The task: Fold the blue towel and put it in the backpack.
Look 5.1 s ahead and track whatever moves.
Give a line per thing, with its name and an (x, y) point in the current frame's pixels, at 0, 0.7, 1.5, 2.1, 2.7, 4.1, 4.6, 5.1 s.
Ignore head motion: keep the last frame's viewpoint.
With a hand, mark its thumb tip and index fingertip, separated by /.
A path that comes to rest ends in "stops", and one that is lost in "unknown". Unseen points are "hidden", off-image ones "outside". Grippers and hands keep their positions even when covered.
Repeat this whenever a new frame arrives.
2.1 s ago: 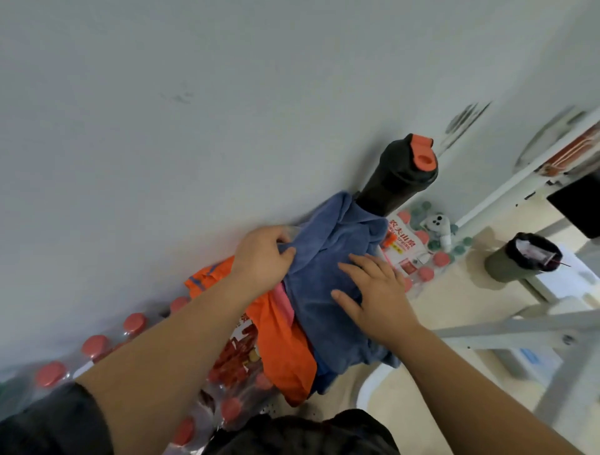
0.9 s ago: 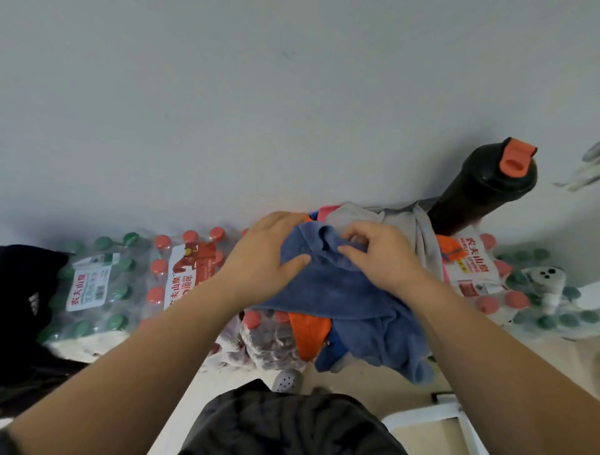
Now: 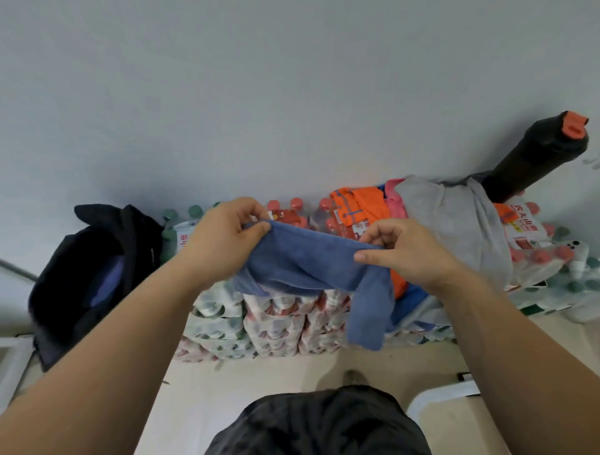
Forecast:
blue towel: (319, 265) (269, 319) (279, 292) (320, 233) (317, 239) (315, 239) (297, 230) (286, 229)
left hand: (265, 223)/(269, 227) (250, 269)/(251, 280) (233, 249)/(214, 259) (265, 178)/(250, 185) (295, 232)/(272, 207) (212, 263)/(206, 270) (181, 201)/(170, 193) (188, 210)/(188, 205)
right hand: (354, 257)/(363, 252) (252, 261)/(244, 269) (369, 278)/(373, 280) (401, 181)/(401, 172) (341, 225)/(353, 194) (291, 250)/(288, 221) (257, 242)/(259, 216) (204, 232)/(206, 209)

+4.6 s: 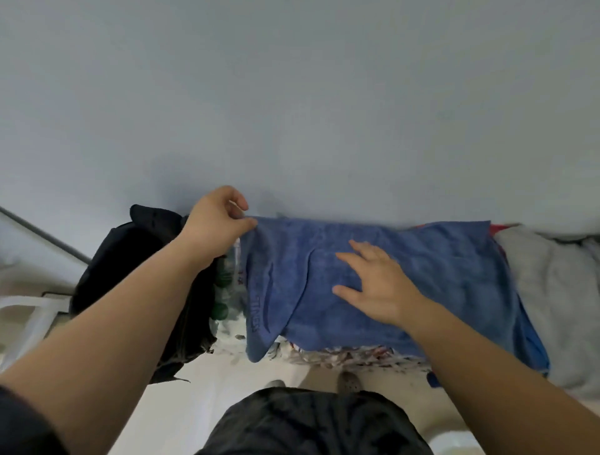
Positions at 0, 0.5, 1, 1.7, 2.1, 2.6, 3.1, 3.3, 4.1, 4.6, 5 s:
blue towel: (389, 286) (377, 286) (390, 283) (394, 275) (328, 314) (387, 296) (398, 287) (411, 277) (422, 306) (402, 308) (389, 303)
left hand: (252, 224)/(243, 214) (259, 236)/(261, 231) (268, 259)/(263, 270) (258, 321)/(243, 327) (191, 320)/(185, 325) (328, 319)/(325, 306) (406, 335)/(404, 314) (425, 326)/(427, 301) (337, 304)/(338, 310) (333, 331)/(327, 345) (312, 333)/(309, 342)
right hand: (333, 287)/(335, 250) (276, 268)/(278, 236) (291, 234)/(287, 220) (299, 229)/(283, 226) (244, 220)/(228, 204) (331, 202)/(338, 190) (384, 261)/(376, 229) (403, 247)/(390, 211) (377, 263)/(367, 242) (342, 244)/(331, 244) (329, 231)/(319, 237)

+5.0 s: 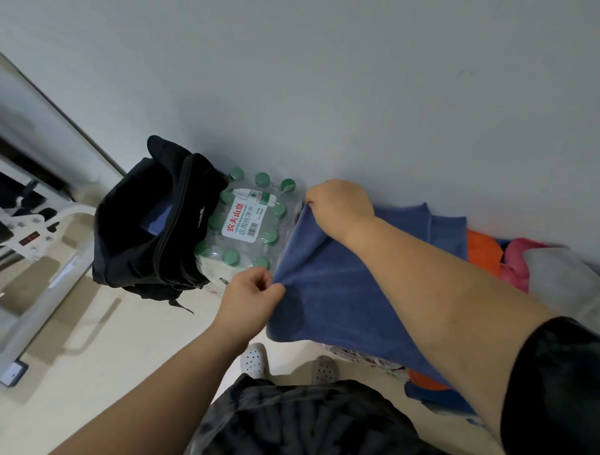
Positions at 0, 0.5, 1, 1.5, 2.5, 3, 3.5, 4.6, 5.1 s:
blue towel: (361, 286) (281, 255) (286, 238) (299, 243) (291, 246) (311, 248) (309, 249) (281, 263) (290, 272)
left hand: (274, 292)/(266, 298) (195, 246)/(192, 244) (306, 265)/(286, 268) (318, 301)/(309, 302) (300, 307)/(308, 309) (346, 317)/(349, 317) (369, 317)/(351, 323) (243, 274)/(245, 252) (240, 217)/(247, 216)
right hand: (325, 200)/(315, 205) (253, 186)/(247, 186) (346, 219)/(347, 212) (341, 234)/(344, 213) (337, 230)/(345, 207) (374, 213)/(373, 190) (371, 250)/(379, 246) (305, 287)/(325, 260) (365, 254)/(372, 249)

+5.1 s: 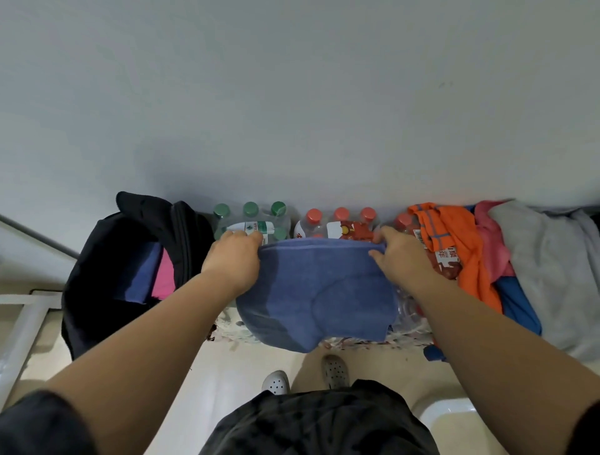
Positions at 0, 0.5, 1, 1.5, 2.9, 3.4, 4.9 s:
blue towel: (319, 291) (328, 308) (383, 349) (382, 372) (324, 250) (327, 256) (314, 263)
left hand: (246, 253)/(253, 250) (255, 283)/(255, 277) (285, 327)/(284, 325) (282, 353)/(278, 346) (254, 185)/(254, 182) (251, 249)/(251, 244) (280, 257)/(270, 233)
right hand: (373, 252)/(377, 245) (421, 279)/(424, 275) (482, 319)/(482, 314) (476, 347)/(477, 348) (398, 181)/(396, 180) (415, 241)/(412, 243) (335, 258)/(345, 223)

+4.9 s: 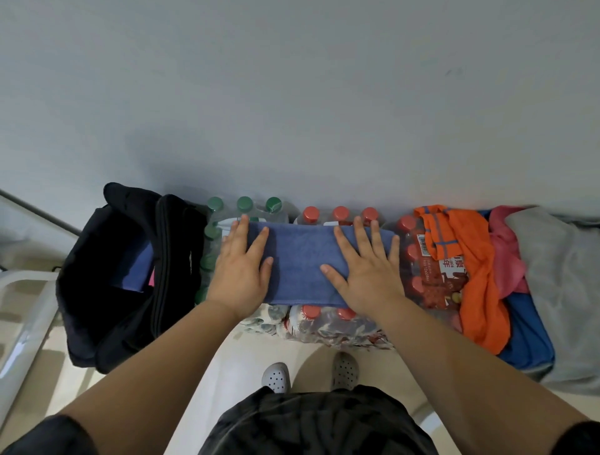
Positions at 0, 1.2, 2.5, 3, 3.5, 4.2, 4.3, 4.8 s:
blue towel: (305, 265) (310, 266) (344, 258) (353, 264) (357, 263) (347, 268) (344, 267) (341, 268)
left hand: (269, 257)/(261, 230) (256, 258)/(255, 241) (377, 266)/(382, 231) (382, 267)/(367, 231) (372, 279)/(357, 240) (311, 255)/(302, 221) (309, 241)/(312, 212) (329, 268)/(319, 221)
right hand: (326, 262)/(340, 224) (312, 276)/(321, 238) (384, 252)/(377, 254) (383, 272)/(376, 274) (370, 255)/(357, 234) (375, 289)/(367, 253) (377, 304)/(365, 269) (356, 269)/(345, 215)

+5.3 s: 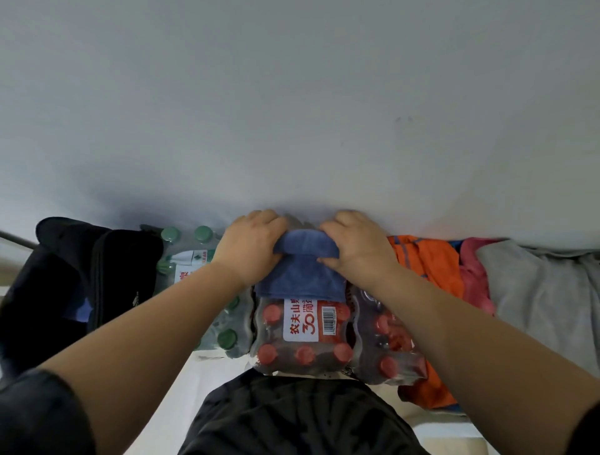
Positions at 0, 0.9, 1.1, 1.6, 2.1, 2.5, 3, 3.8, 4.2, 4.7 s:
blue towel: (303, 266) (312, 287) (318, 287) (311, 299) (127, 348) (9, 326) (125, 280) (125, 285) (128, 285) (38, 326)
left hand: (277, 249)/(275, 240) (312, 281)/(309, 244) (315, 287)/(311, 249) (297, 309)/(315, 246) (116, 357)/(125, 318) outside/(5, 296) (116, 290)/(125, 263) (121, 292)/(125, 260) (126, 292)/(129, 262) (15, 291)/(28, 262)
right hand: (321, 256)/(324, 236) (324, 342)/(319, 281) (331, 318)/(325, 280) (329, 299)/(317, 258) (144, 305)/(126, 256) (63, 345)/(64, 267) (85, 339)/(77, 259) (90, 338)/(82, 260) (85, 328)/(89, 265) (140, 335)/(140, 285)

